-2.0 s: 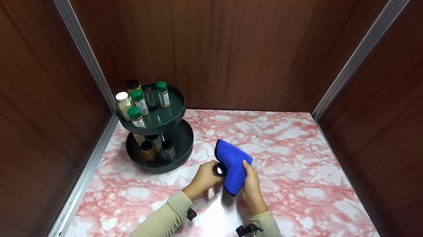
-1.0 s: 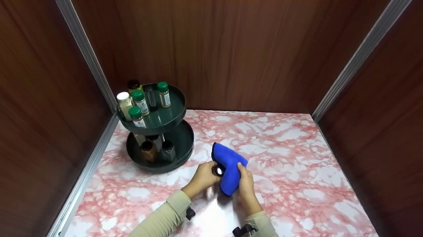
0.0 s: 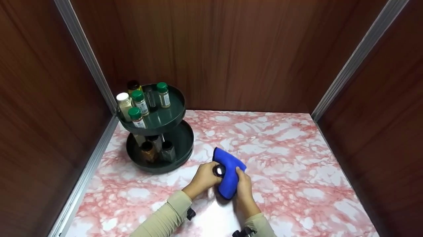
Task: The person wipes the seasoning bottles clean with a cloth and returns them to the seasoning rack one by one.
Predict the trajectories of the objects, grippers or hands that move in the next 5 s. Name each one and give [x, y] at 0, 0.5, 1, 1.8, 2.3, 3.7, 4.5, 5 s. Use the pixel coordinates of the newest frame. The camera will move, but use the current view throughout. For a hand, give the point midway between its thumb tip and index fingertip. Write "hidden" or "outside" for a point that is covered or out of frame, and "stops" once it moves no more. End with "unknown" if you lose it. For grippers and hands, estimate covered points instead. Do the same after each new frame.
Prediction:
black-capped glass seasoning bottle: [219, 173] [218, 173] [219, 173] [220, 167] [222, 164] [219, 158] [220, 158] [216, 156]
left hand: [224, 172] [225, 172] [225, 172] [226, 163] [228, 159] [224, 154] [225, 154] [221, 152]

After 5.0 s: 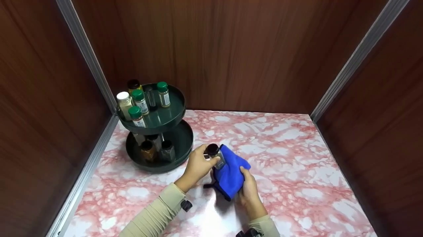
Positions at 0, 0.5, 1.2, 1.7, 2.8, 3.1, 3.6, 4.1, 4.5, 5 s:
black-capped glass seasoning bottle: [215, 155] [204, 149] [193, 141] [189, 134] [185, 134] stops
left hand: [220, 151] [210, 145] [199, 136] [193, 129] [186, 127] stops
right hand: [240, 164] [242, 164] [245, 164] [246, 165] [248, 165] stops

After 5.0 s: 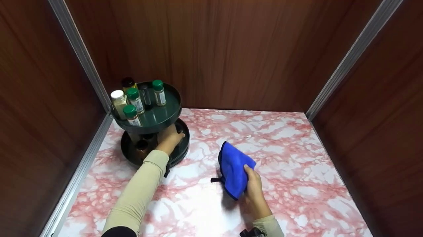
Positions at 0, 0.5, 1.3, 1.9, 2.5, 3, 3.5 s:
blue cloth with black trim: [235, 169] [238, 168] [238, 166] [232, 169] [223, 176] stops
left hand: [182, 126] [184, 125] [197, 135] [205, 144] [203, 146] [204, 149] [205, 151]
right hand: [246, 163] [248, 162] [247, 160] [242, 161] [230, 173] [227, 179] [223, 179]

